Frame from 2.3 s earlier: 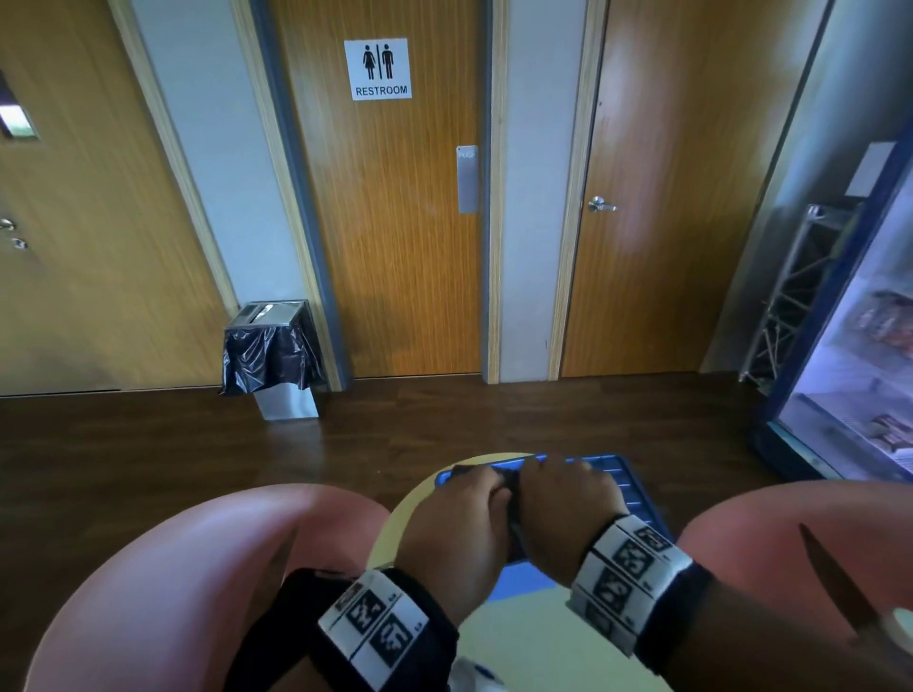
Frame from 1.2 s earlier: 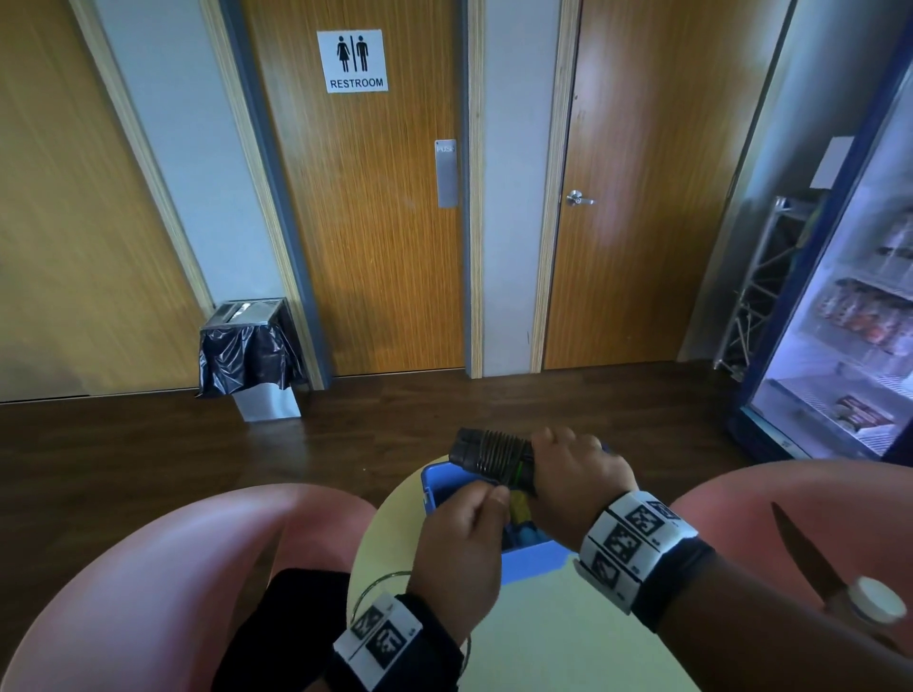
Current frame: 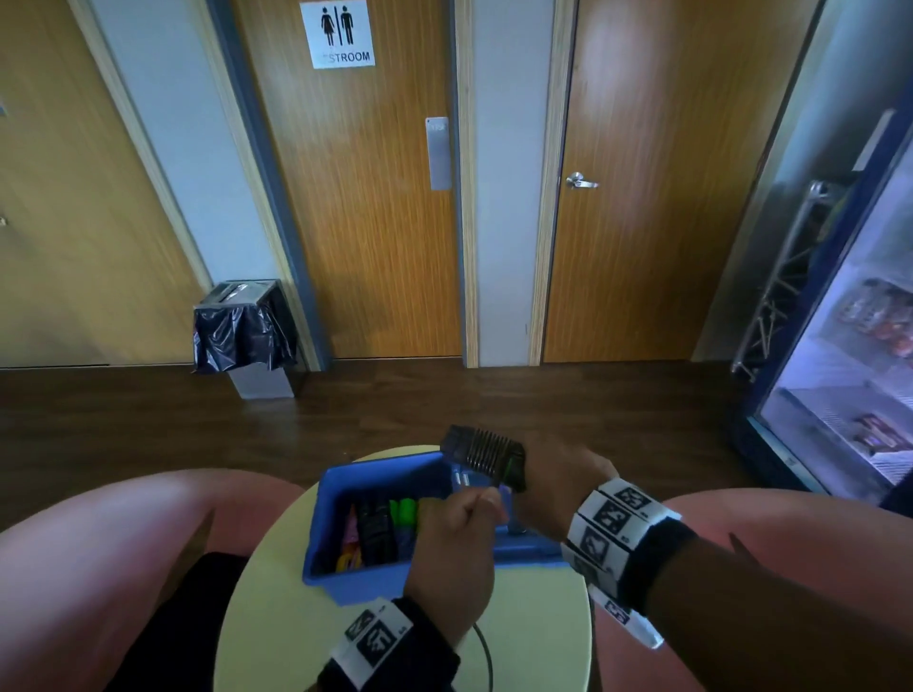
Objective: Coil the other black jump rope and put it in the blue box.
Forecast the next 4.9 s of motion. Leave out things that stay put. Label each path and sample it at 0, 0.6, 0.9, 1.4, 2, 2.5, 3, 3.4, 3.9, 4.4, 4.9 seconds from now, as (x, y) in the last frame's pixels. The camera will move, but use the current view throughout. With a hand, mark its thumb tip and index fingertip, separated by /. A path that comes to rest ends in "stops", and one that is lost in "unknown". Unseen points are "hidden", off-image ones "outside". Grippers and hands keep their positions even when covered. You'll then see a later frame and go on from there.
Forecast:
black jump rope with green-ringed handles: (502, 459) (530, 472) (534, 468) (530, 491) (465, 546) (344, 460) (290, 428) (262, 436) (261, 453) (258, 446) (254, 461)
left hand: (496, 489)/(493, 534) (524, 507)/(548, 546) (523, 506)/(544, 545) (508, 490)/(505, 544) (424, 545)/(409, 551) (335, 430)/(333, 446) (264, 450)/(271, 482) (226, 464)/(229, 501) (218, 471)/(216, 518) (233, 475)/(239, 516) (243, 495)/(213, 543)
right hand: (514, 490)/(523, 474) (543, 497)/(552, 485) (552, 499)/(557, 499) (521, 534)/(521, 533) (499, 596)/(471, 570) (368, 475)/(379, 454) (296, 455)/(332, 426) (294, 458)/(315, 425) (294, 478)/(314, 439) (246, 483)/(292, 462) (252, 485)/(292, 440)

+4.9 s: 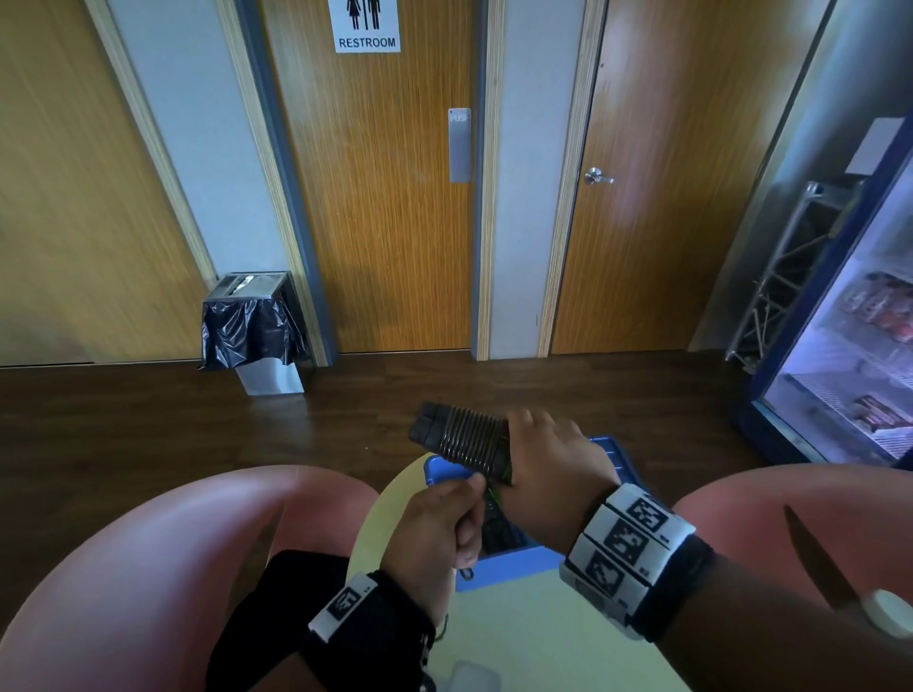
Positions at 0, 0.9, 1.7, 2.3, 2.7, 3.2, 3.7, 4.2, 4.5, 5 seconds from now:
black jump rope with green-ringed handles: (482, 445) (490, 455) (652, 456) (776, 548) (737, 426) (723, 414) (754, 420) (752, 441) (745, 448) (734, 451)
left hand: (489, 478)/(465, 525) (507, 450)/(495, 460) (623, 468)/(571, 503) (722, 488)/(698, 489) (755, 440)/(744, 464) (772, 473)/(751, 443) (683, 425)/(699, 427) (742, 468)/(740, 473) (749, 475)/(760, 496) (717, 459)/(742, 500)
right hand: (482, 469)/(506, 424) (508, 503)/(466, 519) (712, 497)/(648, 520) (821, 569)/(812, 542) (736, 454)/(736, 419) (737, 434)/(719, 384) (766, 438)/(750, 386) (760, 466)/(738, 403) (755, 466)/(737, 411) (733, 469)/(744, 486)

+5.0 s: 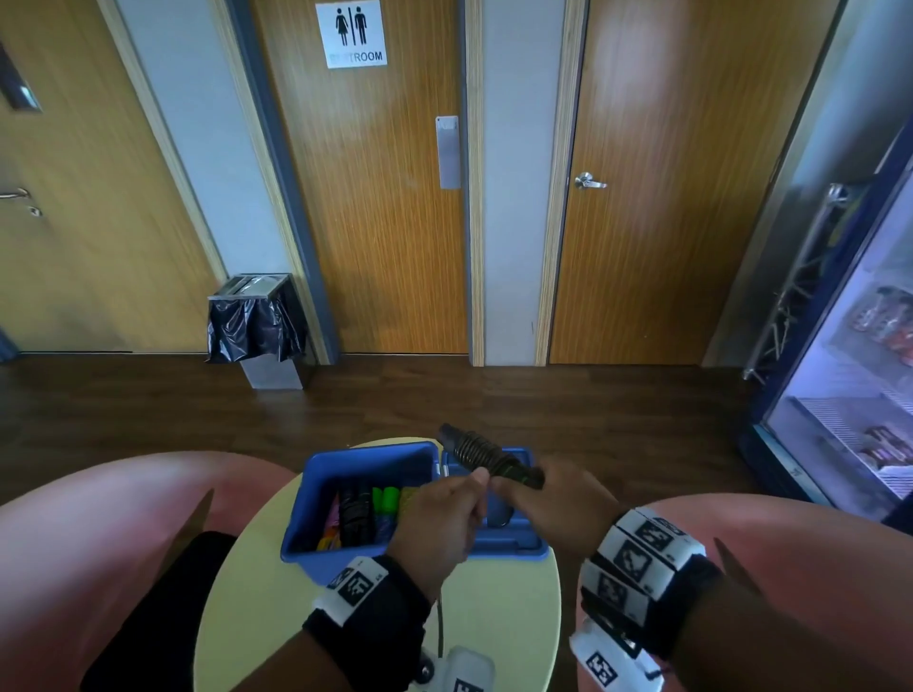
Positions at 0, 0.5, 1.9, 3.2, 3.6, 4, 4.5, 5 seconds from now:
black jump rope with green-ringed handles: (499, 462) (461, 478) (191, 457) (145, 432) (148, 435) (172, 441) (275, 436) (306, 446)
left hand: (478, 469)/(480, 513) (453, 477)/(457, 524) (182, 453)/(212, 446) (165, 422)/(168, 409) (159, 417)/(198, 419) (197, 423)/(213, 432) (280, 414)/(285, 367) (317, 409)/(342, 441)
right hand: (489, 481)/(516, 501) (466, 464)/(468, 514) (176, 431)/(228, 455) (162, 459)/(217, 459) (147, 437)/(170, 398) (161, 437)/(180, 409) (272, 427)/(269, 410) (325, 399)/(338, 408)

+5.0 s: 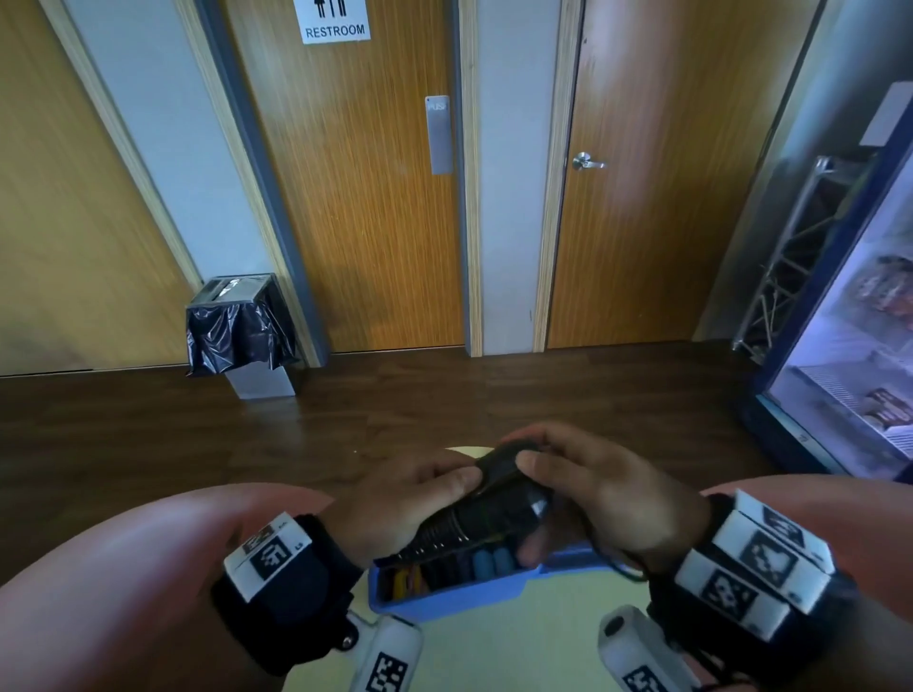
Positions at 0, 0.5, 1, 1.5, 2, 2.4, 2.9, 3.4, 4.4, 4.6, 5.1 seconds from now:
black jump rope with green-ringed handles: (474, 511) (440, 509) (345, 478) (251, 502) (196, 515) (194, 517) (246, 553) (424, 489) (534, 445) (566, 447) (597, 487)
left hand: (486, 466)/(492, 493) (441, 463)/(463, 516) (332, 419)/(377, 464) (233, 438)/(286, 496) (173, 459)/(237, 504) (174, 466)/(236, 509) (241, 505)/(310, 515) (426, 442)/(435, 466) (571, 430)/(517, 422) (602, 452)/(557, 435) (637, 511)/(592, 475)
right hand: (507, 456)/(497, 458) (504, 477)/(493, 457) (353, 495)/(377, 483) (197, 662)/(287, 447) (152, 643)/(229, 480) (149, 632)/(220, 535) (236, 644)/(255, 568) (438, 557)/(460, 589) (604, 514)/(612, 546) (614, 520)/(644, 558) (630, 552)/(652, 586)

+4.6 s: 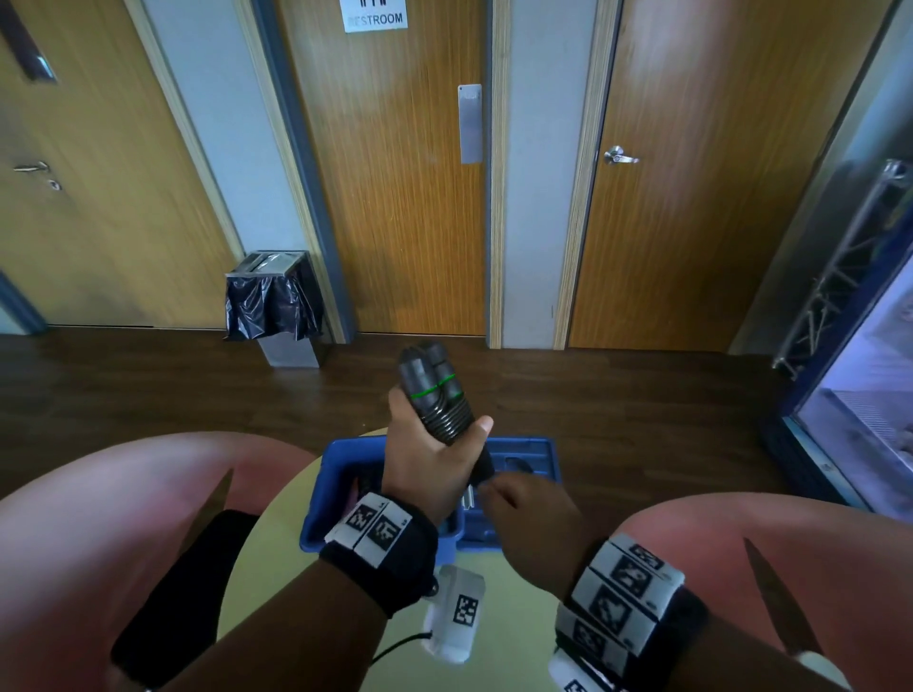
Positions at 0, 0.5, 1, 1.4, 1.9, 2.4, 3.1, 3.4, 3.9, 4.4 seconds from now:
black jump rope with green-ringed handles: (447, 411) (470, 451) (485, 474) (504, 510) (501, 504) (505, 482) (490, 533) (483, 509) (390, 481) (204, 396)
left hand: (482, 420)/(439, 399) (509, 480)/(470, 441) (507, 445)/(464, 394) (535, 447)/(544, 432) (509, 575)/(529, 490) (500, 537)/(492, 493) (490, 593)/(485, 538) (512, 577)/(485, 521) (421, 514)/(412, 484) (250, 430)/(189, 357)
right hand: (482, 483)/(500, 520) (483, 512)/(497, 545) (509, 489)/(513, 495) (499, 532)/(498, 435) (511, 503)/(529, 487) (490, 511)/(518, 439) (491, 540)/(515, 514) (482, 533)/(480, 468) (399, 499)/(400, 451) (221, 428)/(233, 424)

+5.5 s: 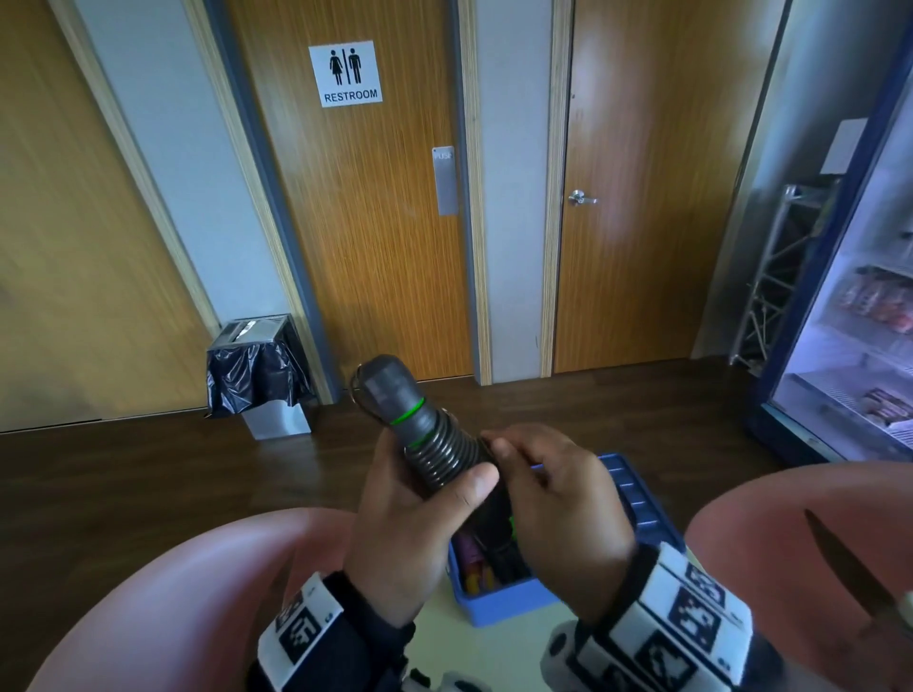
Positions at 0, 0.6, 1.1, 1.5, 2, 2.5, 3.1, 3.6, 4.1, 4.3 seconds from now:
black jump rope with green-ringed handles: (439, 447) (448, 427) (442, 424) (446, 422) (448, 405) (446, 412) (457, 409) (489, 422) (470, 418) (464, 417)
left hand: (488, 487)/(461, 433) (477, 447)/(415, 354) (455, 428)/(431, 378) (464, 427)/(450, 380) (458, 404)/(443, 362) (451, 408)/(459, 381) (482, 437)/(423, 352) (521, 466)/(457, 342) (484, 446)/(455, 369) (480, 441)/(468, 375)
right hand: (490, 440)/(472, 439) (493, 440)/(473, 447) (487, 454)/(469, 435) (503, 454)/(481, 444) (495, 429)/(485, 429) (504, 426)/(501, 425) (510, 424)/(506, 439) (527, 440)/(515, 453) (535, 450)/(514, 431) (529, 449)/(507, 432)

